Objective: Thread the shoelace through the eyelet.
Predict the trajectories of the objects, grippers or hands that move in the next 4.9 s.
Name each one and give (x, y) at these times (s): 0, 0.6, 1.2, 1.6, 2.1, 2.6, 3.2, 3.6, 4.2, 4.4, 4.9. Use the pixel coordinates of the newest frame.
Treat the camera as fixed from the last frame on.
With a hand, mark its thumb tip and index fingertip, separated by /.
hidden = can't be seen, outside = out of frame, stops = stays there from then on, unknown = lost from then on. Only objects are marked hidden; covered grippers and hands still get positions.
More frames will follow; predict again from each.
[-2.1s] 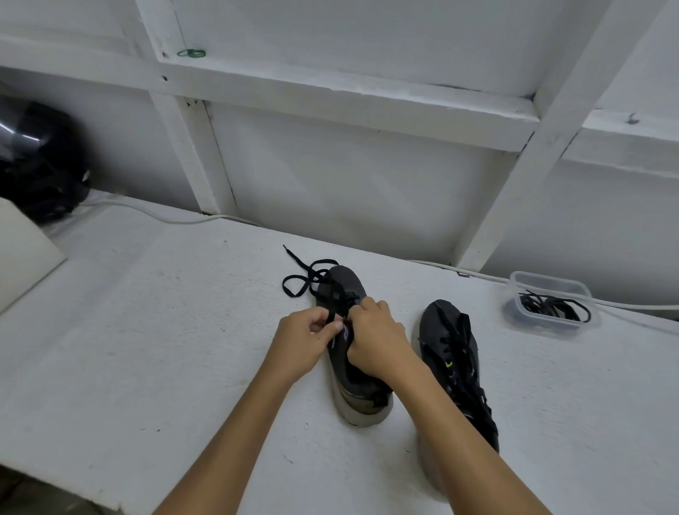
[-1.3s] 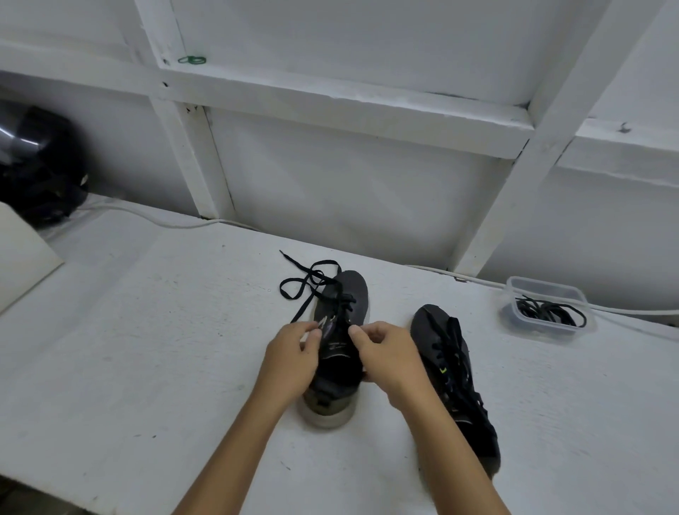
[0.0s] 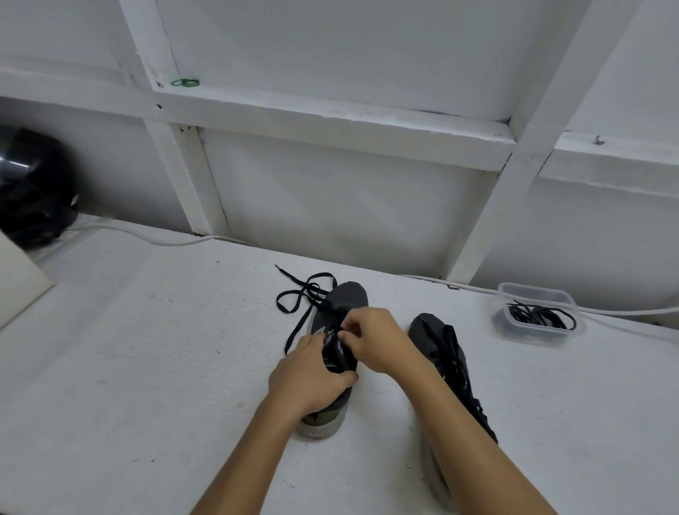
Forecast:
black shoelace: (314, 297) (318, 301) (322, 309) (329, 311) (332, 313) (331, 314) (334, 315) (333, 312) (347, 309) stops
left hand: (357, 368)/(334, 335) (357, 368)/(332, 333) (358, 367)/(336, 341) (358, 367)/(335, 339) (359, 367)/(336, 341) (358, 367)/(335, 342) (359, 367)/(336, 339) (355, 343)/(349, 326) (344, 340)/(349, 338) (343, 334)/(346, 334) (335, 332)/(332, 329)
right hand: (341, 330)/(342, 330) (373, 307)/(367, 307) (377, 305)/(381, 321) (401, 288)/(400, 300) (401, 292)/(399, 303) (394, 302)/(392, 303) (405, 298)/(400, 306) (356, 338)/(356, 336) (362, 337)/(358, 342) (357, 336)/(352, 337) (388, 326)/(388, 312)

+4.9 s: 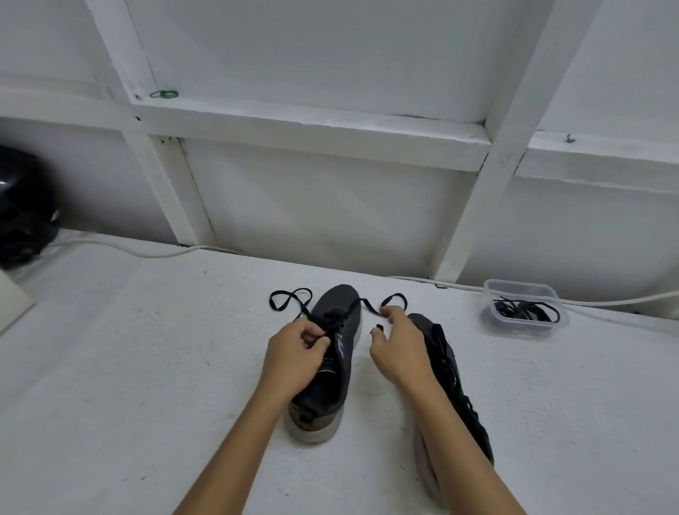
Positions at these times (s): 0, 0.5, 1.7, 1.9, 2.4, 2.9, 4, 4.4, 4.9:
black shoelace: (334, 312) (334, 315) (331, 313) (326, 313) (321, 314) (308, 312) (296, 310) (287, 307) (286, 307)
left hand: (325, 337)/(321, 334) (326, 343)/(325, 336) (313, 320)/(315, 324) (301, 315)/(307, 324) (285, 305)/(289, 306) (266, 311)/(271, 312) (273, 316)/(276, 320) (322, 337)/(325, 335) (292, 326)/(290, 310)
right hand: (377, 328)/(376, 314) (324, 364)/(338, 357) (327, 361)/(336, 350) (328, 361)/(337, 347) (328, 358)/(337, 352) stops

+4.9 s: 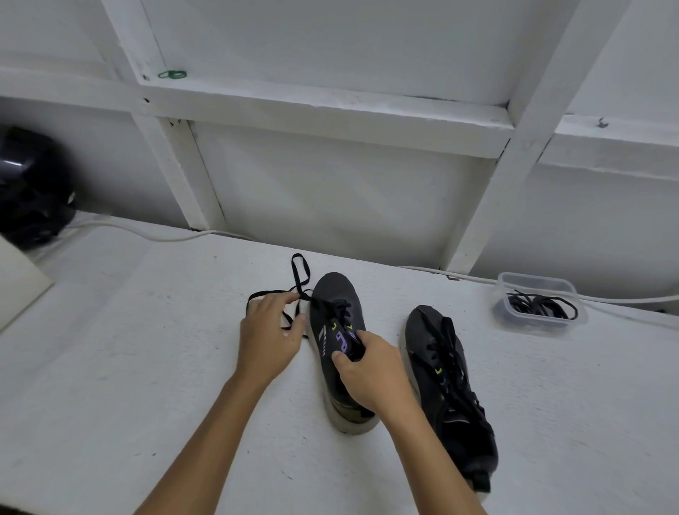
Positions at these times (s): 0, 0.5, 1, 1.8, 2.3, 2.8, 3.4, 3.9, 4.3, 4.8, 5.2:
dark gray sneaker: (344, 353) (346, 353) (346, 354) (345, 353) (345, 354) (344, 353) (340, 354) (328, 355) stops
left hand: (299, 315)/(297, 299) (319, 320)/(324, 326) (318, 321)/(322, 327) (323, 325)/(332, 317) (324, 327)/(332, 319) (321, 324)/(327, 325) (321, 333)/(330, 335) (357, 370)/(335, 322) (351, 366)/(331, 318) (349, 367)/(336, 330) (349, 366)/(332, 321)
right hand: (338, 347)/(344, 343) (333, 334)/(341, 348) (340, 324)/(336, 324) (338, 325)/(335, 327) (339, 329)/(334, 331) (333, 323)/(329, 326) (355, 339)/(357, 338) (342, 326)/(343, 329) (344, 316)/(350, 320) (351, 314)/(354, 317) (342, 323)/(349, 330)

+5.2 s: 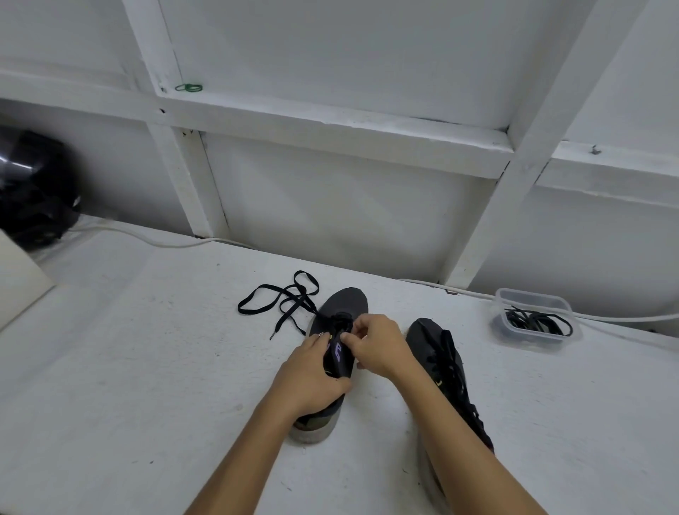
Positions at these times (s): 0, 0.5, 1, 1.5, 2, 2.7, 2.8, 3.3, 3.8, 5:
black shoelace: (294, 302) (293, 304) (296, 305) (295, 305) (313, 311) (313, 313) (313, 314) (315, 312) (316, 310) (324, 307)
left hand: (351, 376)/(334, 331) (350, 375)/(339, 340) (350, 374)/(330, 326) (350, 373)/(330, 327) (349, 374)/(328, 327) (349, 375)/(328, 325) (351, 376)/(328, 325) (349, 375)/(329, 333) (351, 344)/(339, 328) (313, 328)/(316, 330)
right hand: (344, 333)/(351, 340) (344, 332)/(349, 340) (341, 330)/(346, 334) (340, 334)/(344, 342) (345, 326)/(355, 347) (345, 330)/(345, 339) (359, 322)/(357, 331) (341, 326)/(348, 351) (363, 319)/(360, 330) (372, 318)/(362, 326)

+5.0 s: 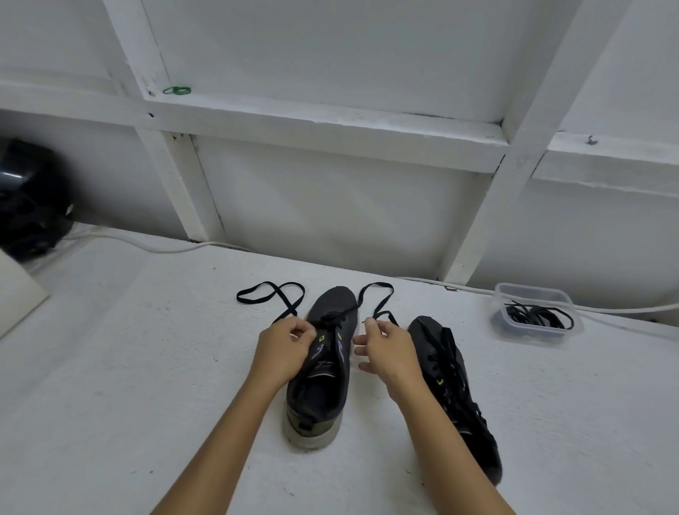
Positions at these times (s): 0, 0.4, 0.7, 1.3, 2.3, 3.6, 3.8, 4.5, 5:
dark gray sneaker: (323, 367) (338, 372) stops
black shoelace: (321, 309) (325, 312) (327, 311) (328, 312) (323, 313) (305, 308) (305, 310) (293, 301) (291, 303)
left hand: (311, 330)/(314, 332) (318, 341)/(319, 335) (326, 332)/(329, 332) (318, 318)/(323, 320) (317, 323)/(317, 324) (292, 314)/(294, 327) (327, 330)/(327, 332) (283, 307)/(286, 311) (318, 328)/(318, 329)
right hand: (370, 318)/(361, 327) (333, 340)/(341, 340) (322, 358)/(334, 349) (328, 358)/(339, 352) (331, 355)/(340, 352) (334, 354)/(345, 347) (334, 355)/(342, 353) (334, 354)/(342, 349) (332, 354)/(343, 344)

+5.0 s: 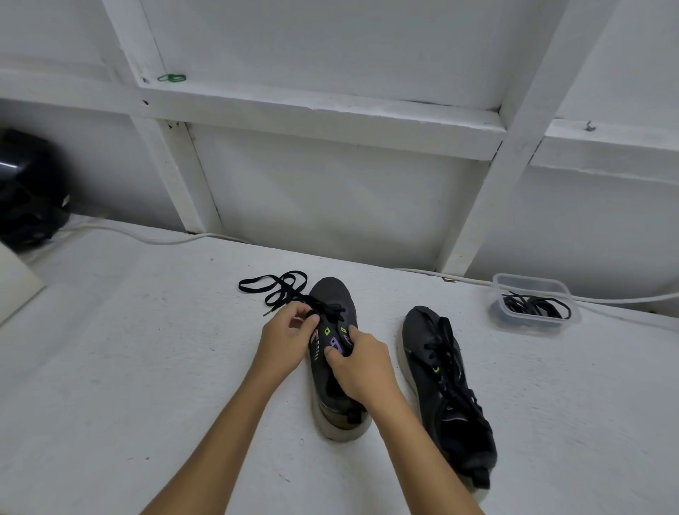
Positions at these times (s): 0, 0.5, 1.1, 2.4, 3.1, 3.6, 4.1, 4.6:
left hand: (315, 317)/(314, 318) (310, 315)/(311, 317) (316, 323)/(321, 319) (355, 357)/(341, 335) (356, 360)/(332, 321) (355, 358)/(327, 314) (353, 359)/(330, 318) (353, 358)/(331, 322)
right hand: (329, 342)/(340, 333) (335, 326)/(323, 320) (332, 320)/(324, 321) (345, 325)/(345, 323) (346, 316)/(350, 319) (349, 319)/(349, 317) (347, 322)/(356, 327) (349, 316)/(358, 323)

